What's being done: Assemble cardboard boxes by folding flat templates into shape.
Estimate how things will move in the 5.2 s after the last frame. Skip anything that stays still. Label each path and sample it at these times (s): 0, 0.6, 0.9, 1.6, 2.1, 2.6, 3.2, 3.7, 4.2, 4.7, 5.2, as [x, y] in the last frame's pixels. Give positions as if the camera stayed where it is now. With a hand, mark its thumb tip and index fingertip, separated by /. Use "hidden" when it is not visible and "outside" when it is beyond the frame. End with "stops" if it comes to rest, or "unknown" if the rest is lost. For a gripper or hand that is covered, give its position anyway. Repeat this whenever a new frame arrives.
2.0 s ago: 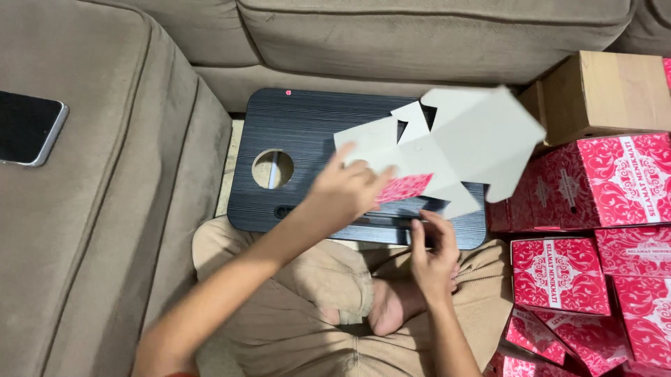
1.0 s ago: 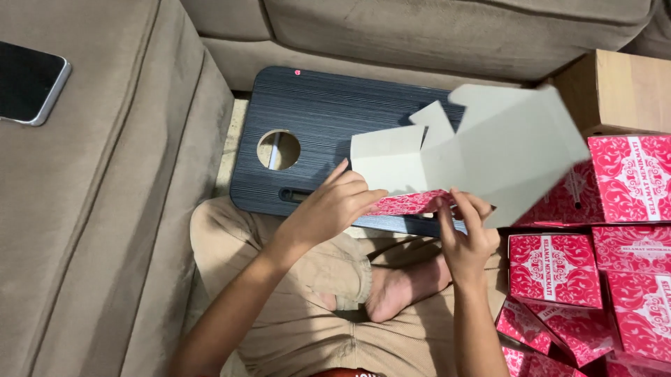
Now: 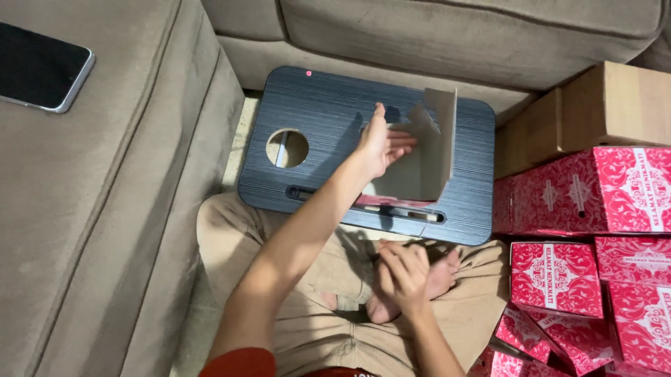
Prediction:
pink patterned cardboard box: [411, 162] [425, 190] [431, 201] [429, 171] [397, 166] [396, 164] [393, 156] [391, 159] [393, 164] [393, 162] [400, 161]
left hand: [382, 107]/[407, 135] [433, 229]/[437, 203] [424, 245]/[432, 219] [436, 229]/[447, 210] [362, 176]/[362, 176] [366, 178]/[336, 136] [355, 177]/[349, 129] [357, 152]/[347, 138] [351, 156]/[352, 159] [354, 165]/[351, 163] [369, 166]/[361, 143]
right hand: [384, 257]/[381, 250] [491, 242]/[480, 211] [461, 234]/[485, 227] [433, 269]/[381, 233] [353, 299]/[353, 292] [456, 155]/[465, 138] [443, 151]/[444, 129] [437, 163]/[433, 139] [444, 164]/[443, 135] [445, 161]/[440, 134] [434, 171]/[447, 142]

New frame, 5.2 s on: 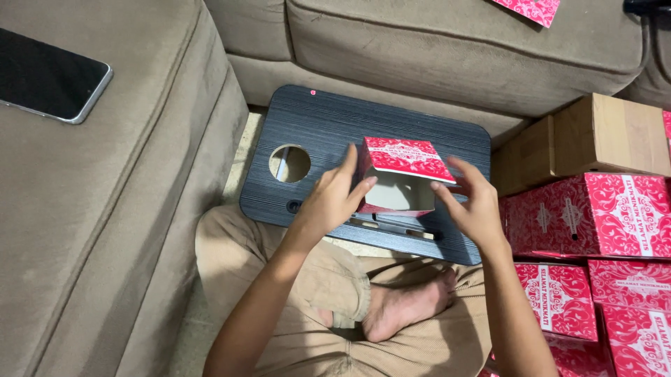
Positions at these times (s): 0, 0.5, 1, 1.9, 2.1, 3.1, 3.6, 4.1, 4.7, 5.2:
pink patterned cardboard box: [403, 175] [406, 172] [408, 172] [410, 174] [413, 174] [418, 197] [420, 200] [389, 185] [394, 175] [394, 174]
left hand: [374, 178]/[366, 157] [378, 182]/[364, 141] [383, 176]/[367, 131] [380, 191]/[371, 145] [385, 189]/[378, 144] [407, 219]/[377, 169] [405, 218]/[379, 170] [362, 165]/[346, 142] [377, 213]/[375, 171] [379, 214]/[380, 182]
right hand: [434, 185]/[446, 159] [440, 187]/[443, 156] [438, 190]/[442, 157] [443, 200]/[444, 167] [445, 198]/[446, 168] [430, 223]/[431, 234] [407, 221]/[421, 218] [442, 234]/[446, 226] [438, 205]/[436, 176] [419, 212]/[418, 185]

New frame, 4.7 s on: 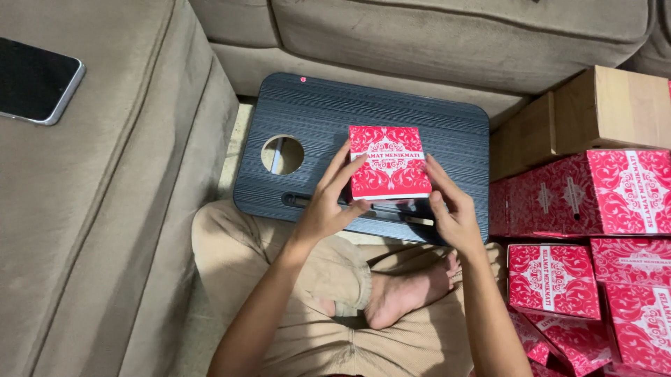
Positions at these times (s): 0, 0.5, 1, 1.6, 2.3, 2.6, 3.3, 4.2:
pink patterned cardboard box: [388, 163] [387, 163] [386, 165] [387, 173] [386, 180] [386, 184] [385, 175] [382, 175]
left hand: [371, 203]/[367, 160] [374, 204]/[374, 171] [377, 199]/[374, 178] [380, 206]/[386, 192] [381, 207]/[387, 195] [378, 207]/[384, 196] [376, 206]/[384, 197] [384, 204]/[390, 199]
right hand: [434, 193]/[431, 163] [415, 200]/[412, 173] [414, 198]/[413, 177] [398, 206]/[393, 190] [414, 202]/[407, 191] [422, 201]/[413, 195] [417, 207]/[413, 201] [411, 204]/[403, 200]

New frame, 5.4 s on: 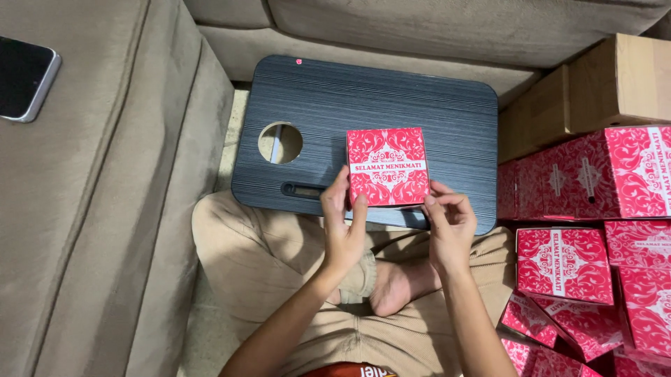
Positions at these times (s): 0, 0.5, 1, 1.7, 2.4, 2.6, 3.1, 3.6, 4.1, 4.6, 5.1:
pink patterned cardboard box: [387, 168] [391, 183] outside hidden hidden hidden hidden hidden hidden hidden hidden
flat pink and white box template: hidden hidden outside outside outside outside outside outside [380, 185] [369, 185] [366, 158]
left hand: [363, 198]/[349, 184] [378, 212]/[346, 178] [386, 228]/[381, 197] [387, 220]/[376, 202] [386, 218]/[376, 207] [386, 217]/[376, 207] [384, 218]/[374, 208] [383, 223]/[374, 209] [307, 210]/[319, 171] [331, 216]/[314, 196] [421, 196]/[427, 181]
right hand: [432, 197]/[440, 200] [420, 209]/[431, 181] outside [556, 119]/[573, 97] outside outside outside [538, 55]/[528, 10] [503, 229]/[505, 210] [460, 236]/[445, 204] [449, 196]/[448, 189]

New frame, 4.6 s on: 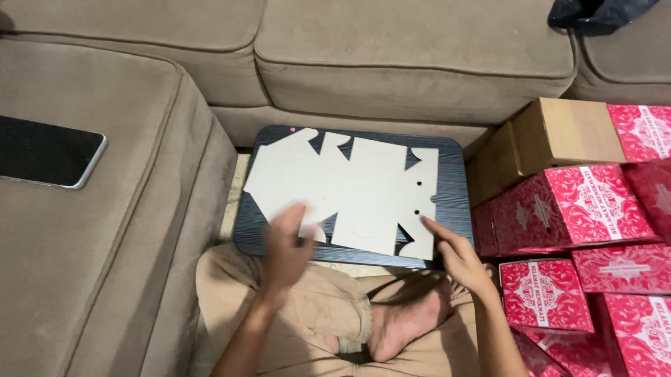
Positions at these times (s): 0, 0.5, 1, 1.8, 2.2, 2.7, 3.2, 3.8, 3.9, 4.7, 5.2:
flat pink and white box template: [346, 192] [344, 173] [338, 175] [340, 187] [353, 195] stops
left hand: [319, 228]/[303, 211] [399, 210]/[403, 198] [403, 221]/[405, 205] [412, 221]/[409, 211] [413, 198]/[401, 160] [413, 193]/[407, 166] [367, 175]/[350, 150] [373, 178]/[356, 154] [373, 177]/[356, 153] [369, 180]/[368, 170] [380, 197]/[379, 170]
right hand: [437, 244]/[421, 216] [425, 211]/[424, 204] [415, 205]/[434, 184] [422, 165]/[433, 160] [419, 167]/[427, 156] [430, 176]/[417, 168] [410, 196]/[413, 163] [401, 163]/[413, 161] [398, 165]/[410, 164] [397, 185]/[392, 165] [386, 186]/[382, 169]

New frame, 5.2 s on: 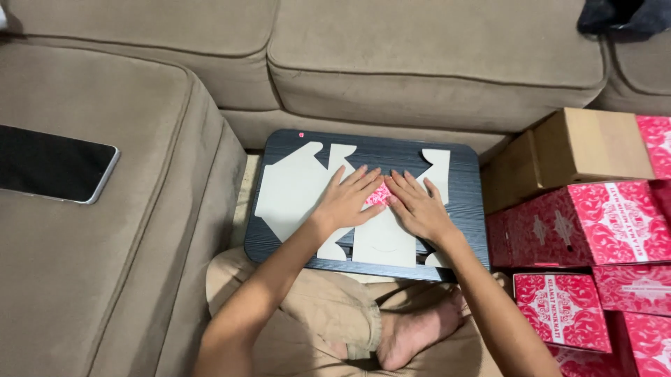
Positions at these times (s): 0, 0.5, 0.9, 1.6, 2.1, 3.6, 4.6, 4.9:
flat pink and white box template: [353, 206] [378, 203] [392, 235] [400, 219] [404, 218] [376, 210] [382, 207] [377, 200]
left hand: [383, 208]/[383, 178] [346, 174]/[344, 162] [322, 246]/[266, 231] [361, 198]/[359, 172] [375, 198]/[377, 180] [387, 184]/[387, 169] [391, 200]/[392, 174] [385, 167]/[383, 148]
right hand: [390, 197]/[386, 178] [490, 216]/[516, 203] [422, 198]/[422, 181] [412, 188]/[417, 166] [387, 202]/[381, 182] [402, 185]/[408, 177] [404, 196]/[400, 175] [461, 189]/[456, 177]

